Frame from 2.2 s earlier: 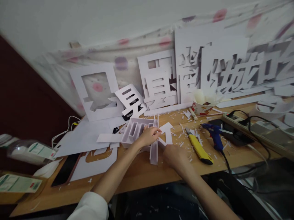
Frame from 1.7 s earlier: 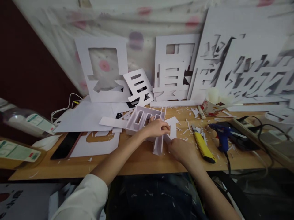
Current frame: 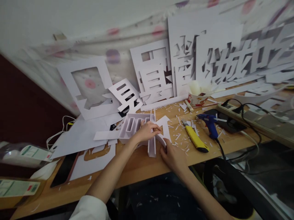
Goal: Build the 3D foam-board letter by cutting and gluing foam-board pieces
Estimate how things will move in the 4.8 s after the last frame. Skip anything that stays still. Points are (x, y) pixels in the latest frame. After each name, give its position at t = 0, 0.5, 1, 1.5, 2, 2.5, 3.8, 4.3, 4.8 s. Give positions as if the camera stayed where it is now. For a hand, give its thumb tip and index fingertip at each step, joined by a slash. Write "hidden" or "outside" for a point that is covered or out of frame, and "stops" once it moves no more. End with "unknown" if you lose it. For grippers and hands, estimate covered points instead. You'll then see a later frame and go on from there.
curved white foam-board strip: (161, 140) (161, 141) (161, 140) (159, 135) (159, 136) (160, 138) (157, 133) (157, 134) (158, 136)
left hand: (160, 133)/(161, 133) (160, 132)/(161, 133) (159, 132)/(160, 133) (154, 122)/(158, 122) (154, 133)/(152, 125) (158, 138)/(153, 126) (156, 134)/(153, 131) (151, 136)/(155, 132) (153, 131)/(154, 131)
right hand: (163, 147)/(163, 140) (164, 150)/(165, 143) (162, 146)/(162, 139) (158, 138)/(156, 131) (161, 140)/(156, 134) (160, 142)/(156, 136) unknown

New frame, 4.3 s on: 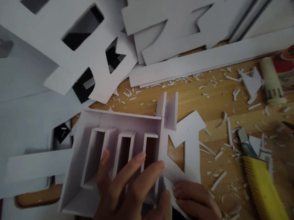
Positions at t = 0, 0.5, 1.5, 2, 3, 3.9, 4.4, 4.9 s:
curved white foam-board strip: (176, 202) (177, 204) outside outside outside outside (184, 216) outside
left hand: (156, 188)/(170, 193) (163, 183)/(166, 187) outside/(171, 206) outside/(169, 201) outside/(174, 202) outside/(165, 205) outside/(166, 202) outside/(165, 200)

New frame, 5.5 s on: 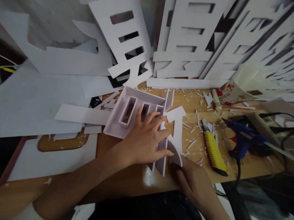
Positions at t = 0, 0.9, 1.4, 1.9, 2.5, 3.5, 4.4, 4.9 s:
curved white foam-board strip: (175, 152) (177, 149) (174, 148) (171, 145) (172, 146) (173, 144) (178, 153) (177, 157)
left hand: (172, 154)/(165, 139) (167, 132)/(164, 136) (167, 129)/(166, 133) (160, 129)/(166, 130) (159, 131)/(164, 132) (165, 140)/(169, 137) (158, 140)/(169, 143) (160, 140)/(176, 128)
right hand: (179, 167)/(171, 166) (195, 164)/(187, 154) (178, 164)/(179, 151) (171, 150)/(173, 142) (172, 155)/(172, 146) (172, 150)/(172, 148) (191, 165)/(187, 160) (150, 120)/(148, 122)

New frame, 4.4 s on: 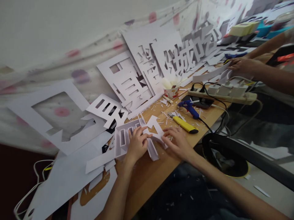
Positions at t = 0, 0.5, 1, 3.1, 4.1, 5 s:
curved white foam-board strip: (157, 137) (157, 140) (158, 142) (155, 141) (156, 144) (154, 136)
left hand: (144, 139)/(152, 137) (146, 139)/(148, 127) (145, 139)/(151, 135) stops
right hand: (162, 137)/(163, 137) (129, 131)/(132, 134) (135, 124)/(136, 130) (160, 148)/(162, 151) (154, 151)/(162, 154) (160, 140)/(169, 148)

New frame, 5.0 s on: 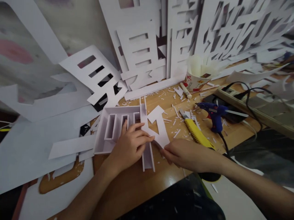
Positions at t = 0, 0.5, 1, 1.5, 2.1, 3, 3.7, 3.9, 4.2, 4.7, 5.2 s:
curved white foam-board strip: (156, 141) (157, 138) (159, 137) (160, 142) (162, 146) (162, 146) (160, 147) (159, 147) (160, 146) (160, 142) (161, 146)
left hand: (143, 140)/(155, 141) (143, 137)/(153, 119) (155, 147)/(154, 118) (152, 152)/(153, 123) (153, 146)/(157, 128) (153, 144)/(158, 125) (158, 150)/(153, 141) (156, 150)/(153, 142) stops
right hand: (163, 150)/(172, 164) (162, 152)/(168, 166) (164, 148)/(160, 139) (164, 151)/(161, 143) (164, 153)/(166, 157) (166, 155)/(165, 157) unknown

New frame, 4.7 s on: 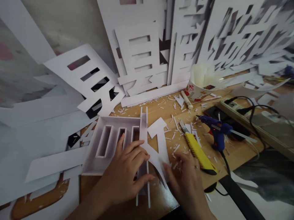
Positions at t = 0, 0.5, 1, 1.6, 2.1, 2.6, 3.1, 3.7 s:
curved white foam-board strip: (157, 164) (157, 167) (159, 169) (158, 171) (157, 172) (155, 173) (154, 170) hidden
left hand: (153, 174)/(150, 164) (151, 174)/(150, 162) (147, 174)/(150, 162) (154, 176)/(148, 162) (154, 177)/(148, 162) (154, 177)/(147, 162) (152, 175)/(148, 162) (149, 172)/(151, 152)
right hand: (168, 163)/(173, 156) (176, 173)/(174, 166) (173, 190)/(165, 182) (159, 181)/(165, 187) (159, 179)/(159, 180) (161, 193)/(170, 203) (155, 153)/(154, 142) (143, 142)/(141, 142)

